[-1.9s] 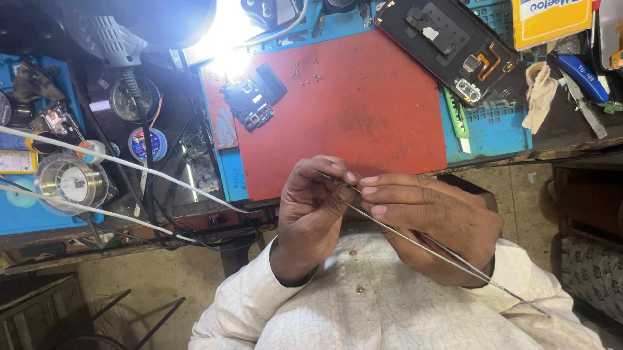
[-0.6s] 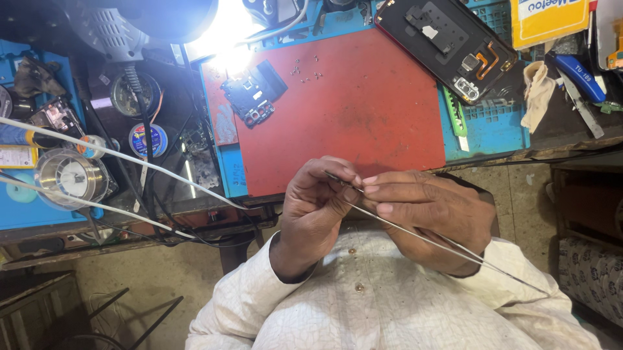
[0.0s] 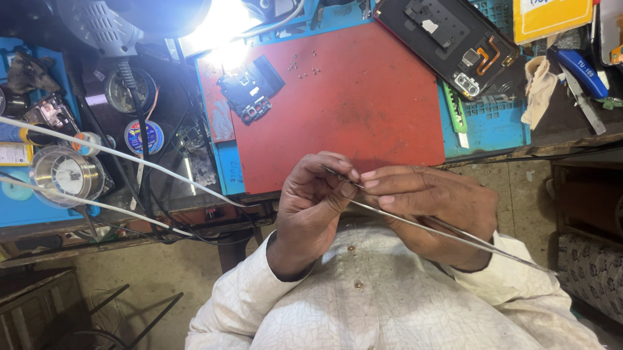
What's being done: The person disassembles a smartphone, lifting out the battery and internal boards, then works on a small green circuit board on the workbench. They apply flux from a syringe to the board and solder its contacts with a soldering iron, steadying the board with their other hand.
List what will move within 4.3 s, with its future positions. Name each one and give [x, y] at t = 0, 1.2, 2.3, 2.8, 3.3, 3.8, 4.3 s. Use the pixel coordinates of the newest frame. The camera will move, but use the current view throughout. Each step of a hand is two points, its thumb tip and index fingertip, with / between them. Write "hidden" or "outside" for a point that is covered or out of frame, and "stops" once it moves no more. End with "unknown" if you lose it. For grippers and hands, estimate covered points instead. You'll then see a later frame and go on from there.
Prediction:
small green circuit board: [340, 175] [327, 122] stops
long metal tweezers: [454, 234] hidden hidden hidden [457, 57] [452, 71] [452, 71]
left hand: [347, 190]/[340, 174] [355, 154]/[336, 85] outside unknown
right hand: [375, 207]/[391, 200] outside unknown

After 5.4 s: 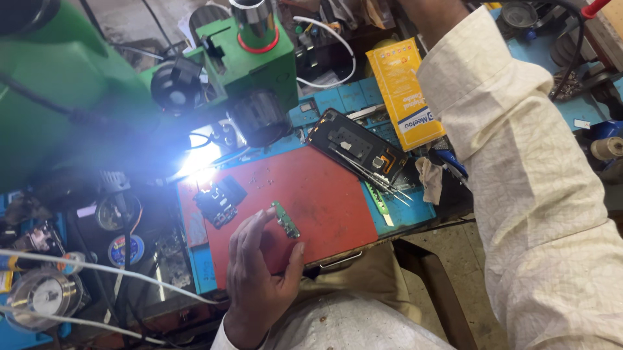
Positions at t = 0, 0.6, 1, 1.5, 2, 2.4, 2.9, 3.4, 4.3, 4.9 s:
flux syringe: hidden [348, 310] [322, 318] [358, 215] [352, 223] [346, 230] [344, 230] [345, 229] [381, 143] [381, 143]
left hand: [300, 245]/[263, 212] [342, 339]/[325, 297] [339, 342]/[324, 302] [302, 245]/[268, 196] [292, 239]/[275, 203] [292, 237]/[277, 205] [293, 238]/[278, 207] [293, 238]/[278, 207] [175, 233]/[169, 237] unknown

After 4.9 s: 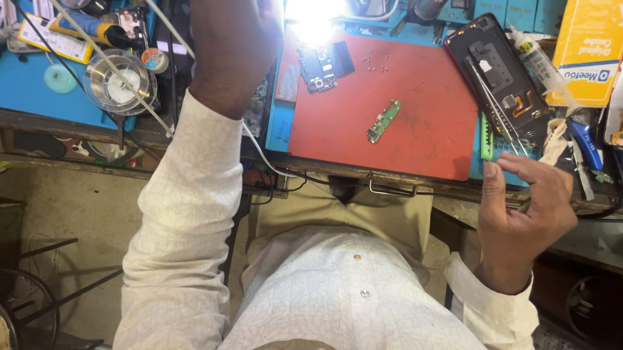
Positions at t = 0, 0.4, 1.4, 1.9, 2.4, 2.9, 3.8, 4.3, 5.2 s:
orange-handled soldering iron: hidden hidden [539, 208] [490, 210] [500, 207] [446, 186] [438, 188] stops
right hand: [492, 170]/[499, 169] [464, 171]/[472, 175] [565, 211]/[541, 215] [513, 220]/[496, 206] [512, 202]/[498, 197] [425, 176]/[440, 161] [417, 190]/[418, 160] [418, 190]/[418, 163] [414, 185]/[417, 163]

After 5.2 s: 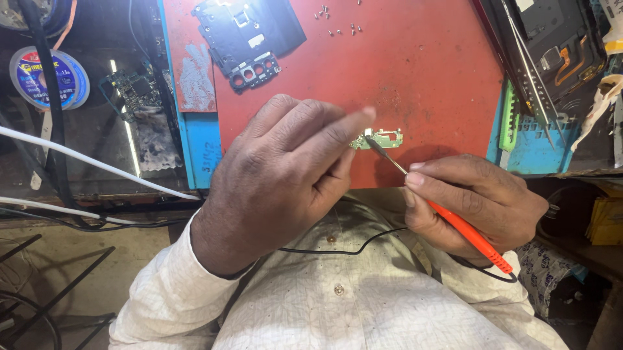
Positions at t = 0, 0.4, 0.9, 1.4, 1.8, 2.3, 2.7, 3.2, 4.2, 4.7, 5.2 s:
orange-handled soldering iron: [440, 208] [441, 209] [443, 213] [439, 212] [438, 211] [437, 213] [439, 214] [438, 213] [441, 214] [440, 217] [428, 220]
left hand: [349, 154]/[369, 107] [348, 158]/[357, 140] [338, 168]/[356, 146] [337, 169]/[353, 148] [341, 169]/[354, 147] [340, 170]/[352, 150] [339, 171]/[355, 149] [340, 170]/[354, 150] [342, 171]/[356, 152] [339, 171]/[355, 149] [342, 178]/[357, 148]

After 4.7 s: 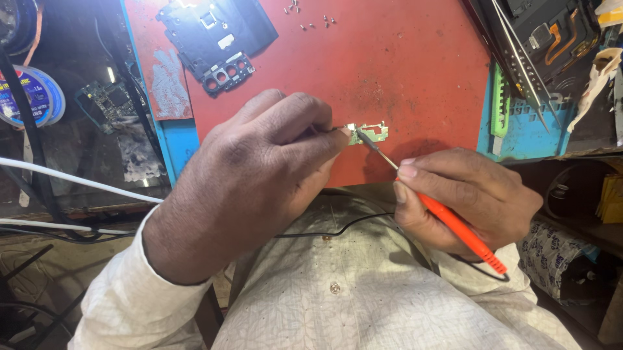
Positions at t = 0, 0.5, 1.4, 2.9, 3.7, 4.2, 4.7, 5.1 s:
small green circuit board: [359, 134] [359, 133] [360, 125] hidden [337, 144] [367, 135] stops
orange-handled soldering iron: [434, 206] [422, 209] [474, 196] [267, 177] [475, 203] [433, 203] [424, 201] [425, 200]
left hand: [325, 166]/[340, 141] [329, 172]/[342, 141] [332, 165]/[338, 151] [187, 164]/[154, 113] [251, 199]/[245, 182] [337, 173]/[349, 134] [339, 172]/[347, 131] [333, 176]/[346, 130]
right hand: [399, 190]/[407, 173] [391, 191]/[403, 176] [444, 162]/[456, 140] [250, 155]/[234, 136] [465, 206]/[471, 173] [400, 173]/[415, 161] [393, 184]/[406, 169] [392, 180]/[405, 167]

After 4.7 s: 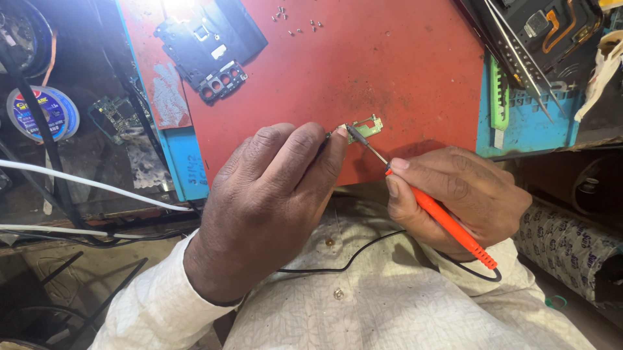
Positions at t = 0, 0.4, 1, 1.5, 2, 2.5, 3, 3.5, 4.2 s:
right hand: [391, 182]/[402, 167] [389, 179]/[401, 165] [389, 175]/[402, 163] [394, 178]/[407, 165] [378, 180]/[391, 165] [384, 187]/[398, 174] [383, 186]/[396, 173] [389, 191]/[400, 175] [384, 191]/[396, 173]

